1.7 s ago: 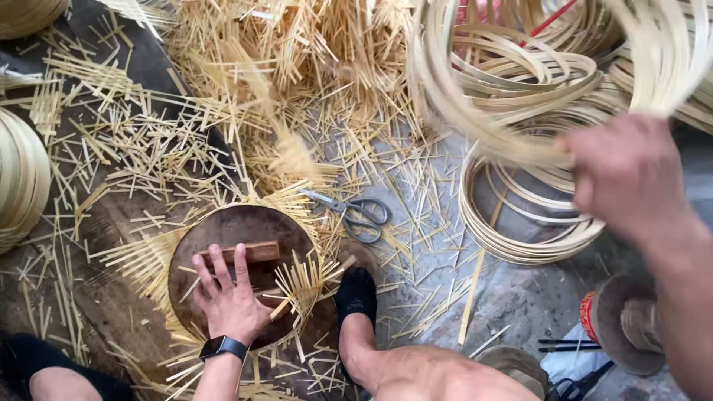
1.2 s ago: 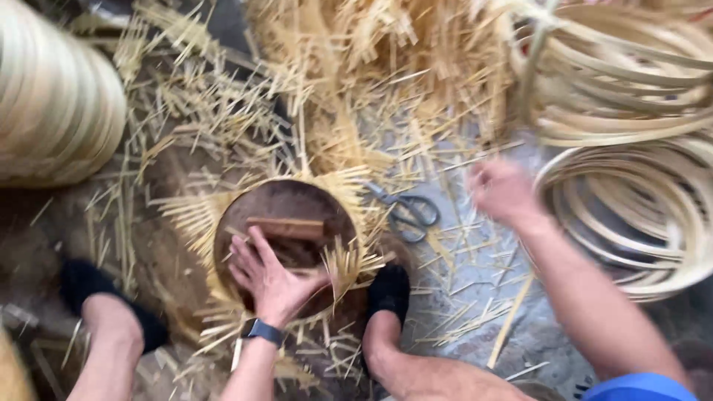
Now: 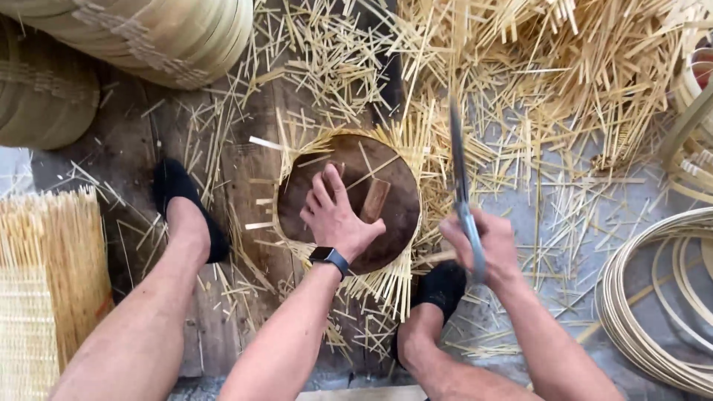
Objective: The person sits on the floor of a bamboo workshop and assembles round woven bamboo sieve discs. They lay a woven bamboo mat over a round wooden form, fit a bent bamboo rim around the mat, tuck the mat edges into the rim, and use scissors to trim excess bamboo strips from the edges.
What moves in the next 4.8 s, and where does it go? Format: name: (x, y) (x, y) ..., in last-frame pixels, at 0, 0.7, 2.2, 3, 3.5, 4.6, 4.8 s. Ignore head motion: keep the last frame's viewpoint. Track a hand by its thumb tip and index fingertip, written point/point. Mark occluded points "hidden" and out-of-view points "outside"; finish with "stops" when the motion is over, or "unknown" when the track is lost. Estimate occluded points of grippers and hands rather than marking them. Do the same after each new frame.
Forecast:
grey metal scissors: (463, 206) (437, 230) (453, 183) (448, 185) (439, 179) (439, 182) (420, 174)
round dark wooden form: (349, 204) (346, 202) (353, 213) (356, 219) (355, 221) (345, 221) (345, 223)
round woven bamboo disc: (349, 206) (346, 204) (351, 215) (353, 220) (353, 222) (345, 221) (345, 223)
left hand: (379, 222)/(326, 162) (386, 217)/(322, 164) (357, 252)/(358, 170) (397, 250)/(351, 200) (373, 267)/(367, 206) (377, 249)/(342, 184) (376, 254)/(346, 186)
right hand: (442, 226)/(450, 230) (444, 238)/(471, 219) (465, 189)/(465, 188) (432, 196)/(458, 176) (448, 184)/(452, 165) (459, 195)/(469, 188) (442, 193)/(452, 181)

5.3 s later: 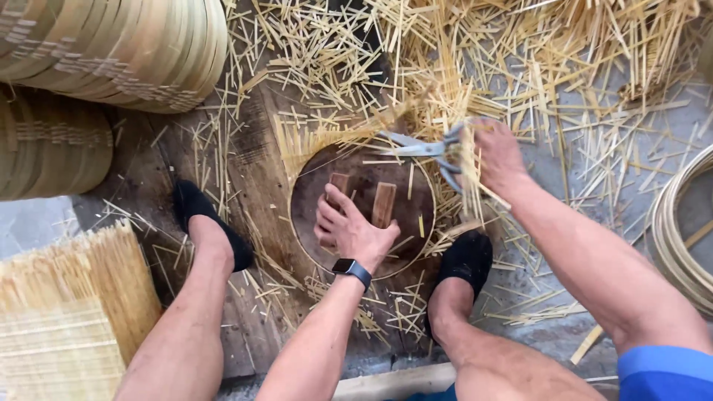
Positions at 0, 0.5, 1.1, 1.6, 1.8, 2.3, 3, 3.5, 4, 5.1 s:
grey metal scissors: (432, 149) (425, 152) (416, 141) (438, 149) (438, 139) (484, 121) (544, 65) (530, 141) (526, 156) (526, 156)
round dark wooden form: (362, 209) (362, 209) (363, 204) (363, 212) (362, 210) (364, 215) (366, 217) (373, 211) (374, 214) (372, 224)
round woven bamboo disc: (362, 209) (362, 209) (363, 204) (363, 212) (362, 210) (364, 215) (366, 217) (373, 211) (374, 214) (372, 224)
left hand: (392, 223)/(324, 186) (375, 247)/(346, 175) (402, 220)/(327, 180) (393, 249)/(351, 175) (391, 255)/(357, 180) (371, 270)/(380, 192) (376, 268)/(381, 192) (378, 141)/(370, 133) (396, 142)/(383, 143) (302, 225)/(295, 232)
right hand: (452, 163)/(462, 139) (467, 157)/(473, 153) (472, 141)/(470, 127) (458, 151)/(465, 143) (460, 159)/(479, 145) (475, 124)/(485, 126) (535, 57)/(582, 73) (490, 177)/(508, 158) (439, 184)/(442, 181) (436, 223)/(442, 231)

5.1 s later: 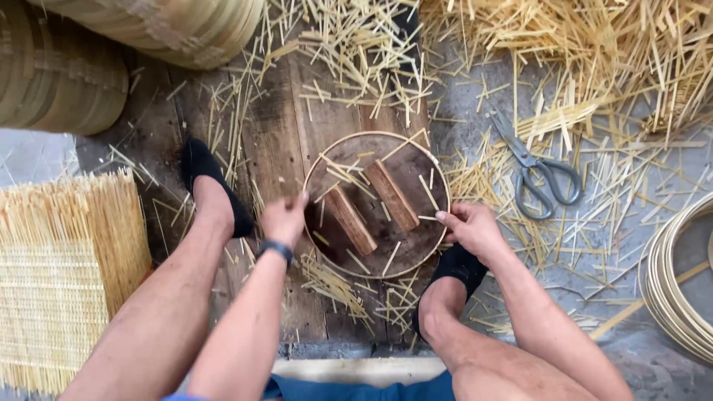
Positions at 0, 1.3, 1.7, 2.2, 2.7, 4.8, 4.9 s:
round dark wooden form: (375, 205) (376, 175) (399, 133) (419, 127) (430, 157) (371, 136) (371, 136)
round woven bamboo disc: (375, 205) (375, 174) (391, 112) (418, 87) (320, 119) hidden hidden
left hand: (305, 194)/(296, 200) (352, 226)/(346, 214) (376, 172)/(350, 116) (379, 80)/(375, 64) (223, 35)/(241, 62) unknown
right hand: (438, 215)/(442, 224) (450, 206)/(465, 190) (382, 151)/(388, 129) (411, 150)/(410, 125) (438, 201)/(431, 193) (446, 229)/(438, 222) (444, 228)/(437, 221)

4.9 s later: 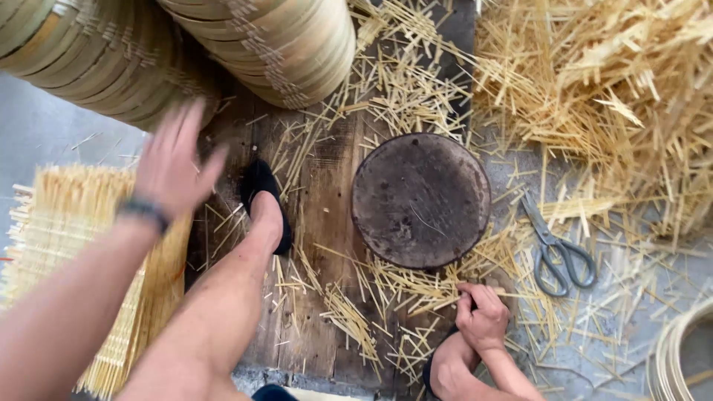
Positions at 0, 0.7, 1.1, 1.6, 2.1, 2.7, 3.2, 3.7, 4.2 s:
square woven bamboo mat: hidden (80, 284) (109, 276) (146, 187) (425, 212) (426, 198) (433, 202) (447, 194) (442, 195)
left hand: (227, 125)/(207, 74) (243, 221)/(217, 193) (200, 276)/(167, 266) (240, 266)/(244, 238) (407, 294)/(423, 272) (383, 223)/(356, 192) (391, 228)/(369, 198) (425, 274)/(461, 233) (426, 280)/(460, 231)
right hand: (466, 294)/(459, 286) (470, 294)/(463, 288) (472, 293)/(465, 287) (473, 288)/(466, 283) (499, 236)/(499, 229) (504, 231)/(511, 220) (483, 238)/(504, 223) (682, 215)/(701, 209) outside

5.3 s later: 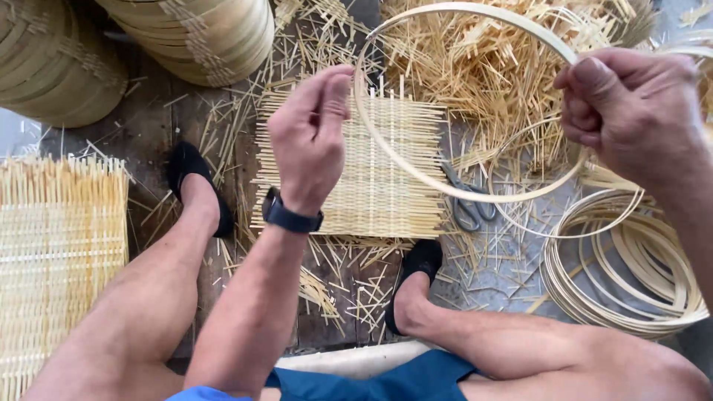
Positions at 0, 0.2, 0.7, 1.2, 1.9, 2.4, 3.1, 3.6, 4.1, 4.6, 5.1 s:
bent bamboo rim hoop: (472, 102) (443, 135) (427, 272) (443, 240) (397, 152) (404, 161) (380, 124) (358, 130) (344, 138) (346, 147) (349, 146)
left hand: (346, 91)/(357, 79) (325, 94)/(340, 86) (336, 134)/(373, 189) (372, 135)/(377, 183) (278, 100)/(290, 129) (298, 105)/(297, 134) (272, 128)/(285, 153) (258, 141)/(275, 146) (281, 152)/(274, 145) (287, 158)/(278, 152) (289, 163)/(279, 162)
right hand: (589, 70)/(569, 93) (567, 71)/(545, 102) (379, 195)/(378, 181) (396, 167)/(396, 158) (496, 131)/(487, 107) (526, 120)/(505, 113) (504, 124)/(476, 141) (450, 131)/(436, 132) (408, 142)/(410, 132) (406, 146)/(412, 143) (410, 148)/(415, 145)

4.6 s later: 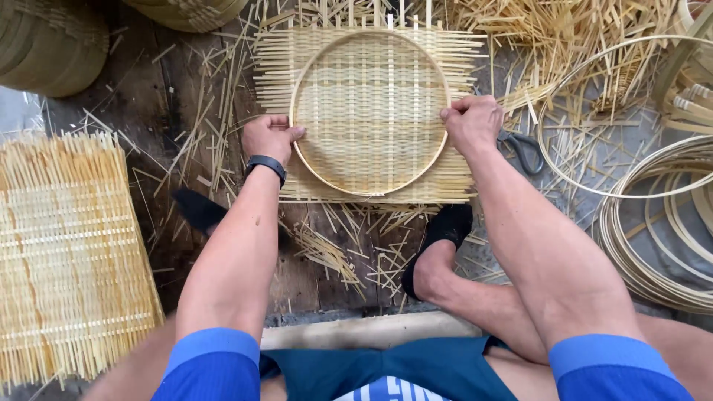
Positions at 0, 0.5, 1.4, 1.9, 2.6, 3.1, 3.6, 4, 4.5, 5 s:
square woven bamboo mat: (368, 114) (368, 114) (384, 98) (374, 113) (365, 122) (363, 125) (370, 133) (370, 147) (371, 113) (355, 132)
bent bamboo rim hoop: (370, 111) (374, 108) (388, 103) (376, 117) (368, 124) (368, 125) (375, 133) (375, 148) (371, 113) (355, 132)
left hand: (300, 126)/(289, 119) (304, 131)/(292, 129) (380, 22)/(377, 15) (370, 35)/(367, 43) (370, 38)/(350, 56) (355, 29)/(345, 28) (305, 68)/(300, 92) (310, 79)/(305, 97) (311, 104)/(289, 94) (282, 125)/(264, 117)
right hand: (446, 108)/(454, 103) (452, 111)/(459, 106) (355, 186)/(349, 144) (389, 44)/(390, 26) (419, 54)/(427, 72) (371, 12)/(381, 15) (315, 46)/(347, 63) (324, 59)/(364, 68) (570, 161)/(589, 151) (453, 183)/(458, 169)

